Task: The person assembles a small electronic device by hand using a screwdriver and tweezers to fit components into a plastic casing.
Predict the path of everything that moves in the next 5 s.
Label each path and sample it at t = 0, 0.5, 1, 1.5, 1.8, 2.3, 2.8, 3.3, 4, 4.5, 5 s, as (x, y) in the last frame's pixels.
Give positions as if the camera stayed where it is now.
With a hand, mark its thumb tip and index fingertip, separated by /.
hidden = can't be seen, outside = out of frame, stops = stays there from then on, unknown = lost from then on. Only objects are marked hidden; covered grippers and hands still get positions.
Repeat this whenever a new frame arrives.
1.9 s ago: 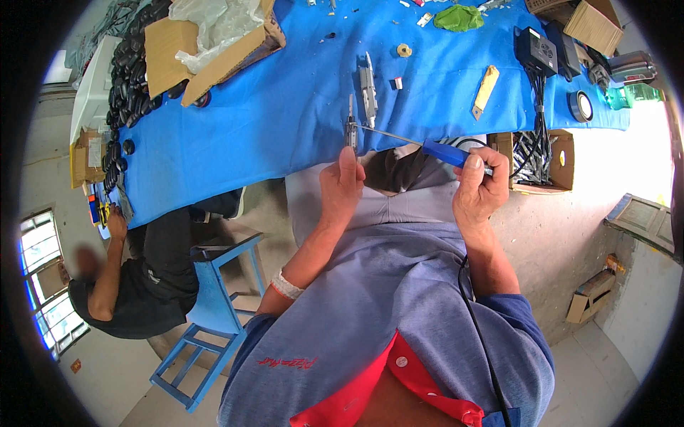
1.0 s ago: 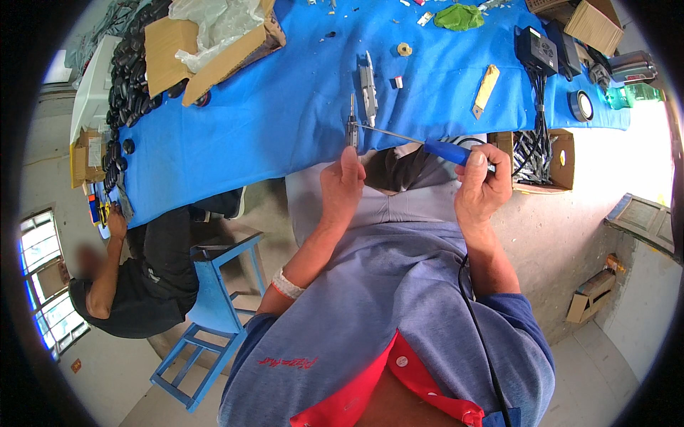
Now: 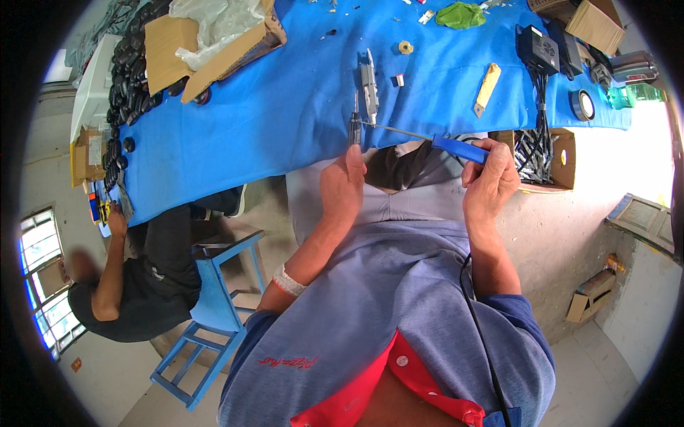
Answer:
blue-handled screwdriver: (439, 142) (436, 142) (432, 137) (437, 131) (439, 130) (439, 128) (436, 125) (437, 123) (435, 123) stops
right hand: (497, 147)/(475, 147) (487, 145)/(468, 146) (475, 145)/(471, 138) (482, 135)/(473, 127) (491, 127)/(478, 134) (495, 120)/(479, 132) (491, 119)/(476, 125) (490, 116)/(474, 120) (496, 107)/(469, 122) (488, 113)/(470, 119) (477, 113)/(463, 127)

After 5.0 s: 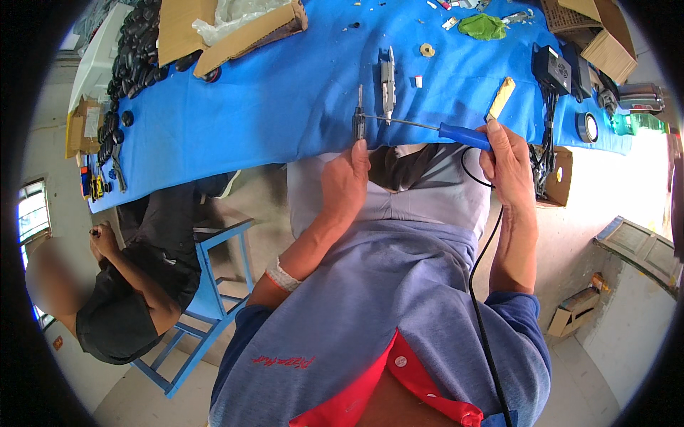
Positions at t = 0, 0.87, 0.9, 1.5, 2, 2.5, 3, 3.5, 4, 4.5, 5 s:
left hand: (361, 142)/(366, 166) (363, 144)/(365, 165) (363, 144)/(365, 165) (361, 144)/(364, 165) (359, 143)/(366, 167) (361, 143)/(364, 167) (358, 140)/(364, 172) (361, 143)/(361, 172) (361, 144)/(361, 172) (357, 143)/(363, 176) (345, 137)/(361, 172)
right hand: (491, 123)/(474, 135) (494, 129)/(480, 125) (496, 128)/(480, 125) (492, 126)/(477, 124) (485, 132)/(478, 127) (490, 127)/(475, 133) (488, 142)/(488, 134) (487, 148)/(486, 139) (483, 151)/(481, 143) (478, 152)/(477, 144) (474, 152)/(472, 144)

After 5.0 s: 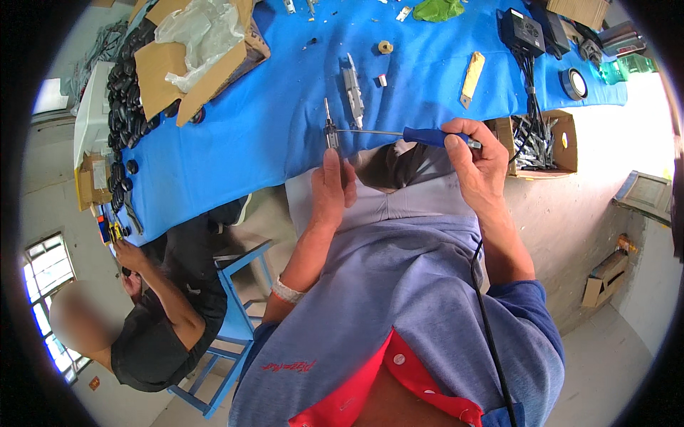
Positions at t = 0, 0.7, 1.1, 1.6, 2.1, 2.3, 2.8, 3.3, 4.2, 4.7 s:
blue-handled screwdriver: (410, 135) (423, 86) (408, 57) (411, 56) (411, 56) (411, 56) (411, 56) (411, 56) (418, 55) (426, 119)
slim black and silver device with metal tip: (331, 138) (329, 135) (337, 135) (351, 138) (343, 140) (337, 136) (329, 139) (327, 133) (323, 138) (324, 139)
left hand: (326, 150)/(350, 180) (325, 149)/(345, 178) (336, 149)/(352, 180) (351, 152)/(361, 179) (349, 155)/(359, 177) (342, 153)/(354, 177) (333, 153)/(352, 178) (321, 148)/(347, 179) (319, 154)/(338, 182) (320, 154)/(337, 183)
right hand: (449, 138)/(445, 130) (451, 110)/(456, 96) (431, 81)/(435, 65) (343, 126)/(354, 121) (344, 123)/(351, 122) (338, 123)/(346, 121) (331, 121)/(338, 121) (332, 119)/(334, 117) (427, 84)/(443, 68) (446, 126)/(450, 113)

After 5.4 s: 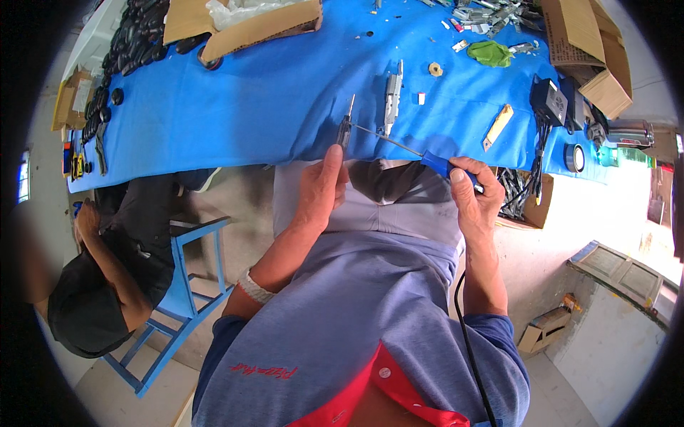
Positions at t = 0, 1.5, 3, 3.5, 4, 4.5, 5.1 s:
blue-handled screwdriver: (427, 159) (427, 157) (430, 144) (431, 131) stops
right hand: (453, 172)/(453, 164) (454, 167)/(451, 161) (488, 138)/(467, 150) (488, 119)/(466, 131) (485, 116)/(469, 127) stops

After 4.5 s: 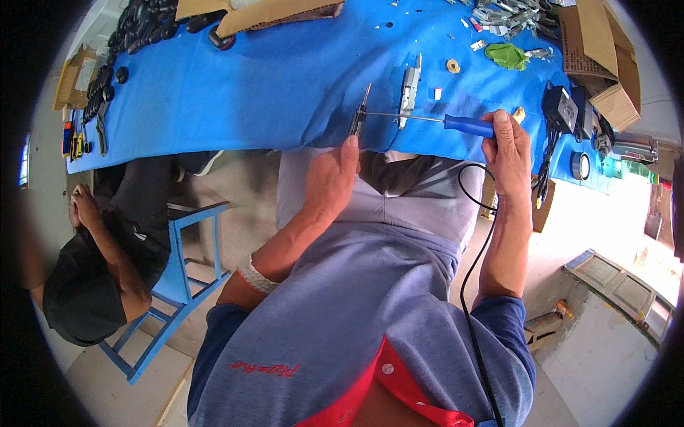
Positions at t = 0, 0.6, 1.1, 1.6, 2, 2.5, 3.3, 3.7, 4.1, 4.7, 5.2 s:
blue-handled screwdriver: (449, 122) (449, 124) (450, 123) (481, 81) (471, 81) (471, 81) (471, 81) hidden hidden hidden (474, 87)
left hand: (351, 140)/(353, 172) (351, 140)/(352, 174) (349, 140)/(352, 176) (351, 134)/(350, 172) (353, 135)/(354, 174) (355, 134)/(359, 173) (352, 135)/(358, 173) (347, 131)/(357, 172) (350, 130)/(361, 171) (341, 135)/(353, 168) (334, 133)/(348, 166)
right hand: (494, 114)/(481, 121) (495, 115)/(481, 126) (492, 125)/(483, 119) (493, 108)/(502, 104) (433, 112)/(437, 107) (372, 111)/(381, 112) (375, 114)/(375, 111) (390, 20)/(399, 19) outside (494, 69)/(497, 68) (478, 115)/(488, 110)

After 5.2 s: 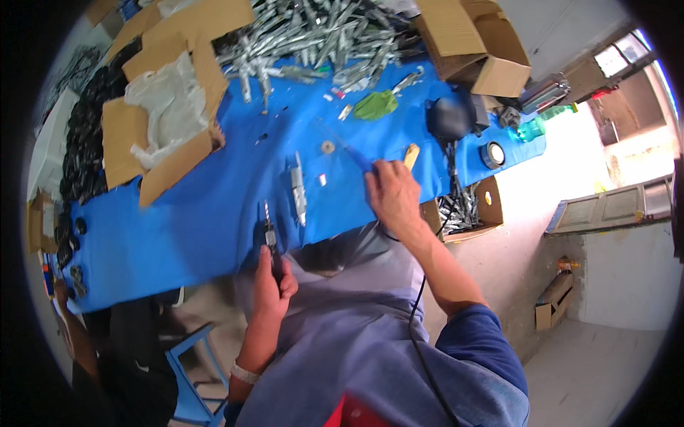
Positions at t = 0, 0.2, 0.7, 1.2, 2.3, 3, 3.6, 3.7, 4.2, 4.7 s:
blue-handled screwdriver: (355, 155) (371, 153) (365, 244) (330, 259) (328, 257) (313, 264) (315, 245) (313, 246) (312, 239) (303, 246)
left hand: (261, 246)/(283, 268) (266, 245)/(287, 267) (267, 241)/(291, 265) stops
right hand: (371, 176)/(378, 166) (396, 175)/(392, 171) (417, 237)/(415, 231) (368, 252)/(379, 244) (366, 248)/(375, 242) (356, 263)/(360, 245) (354, 224)/(366, 222) (352, 227)/(362, 223) (348, 212)/(362, 208) (334, 229)/(340, 212)

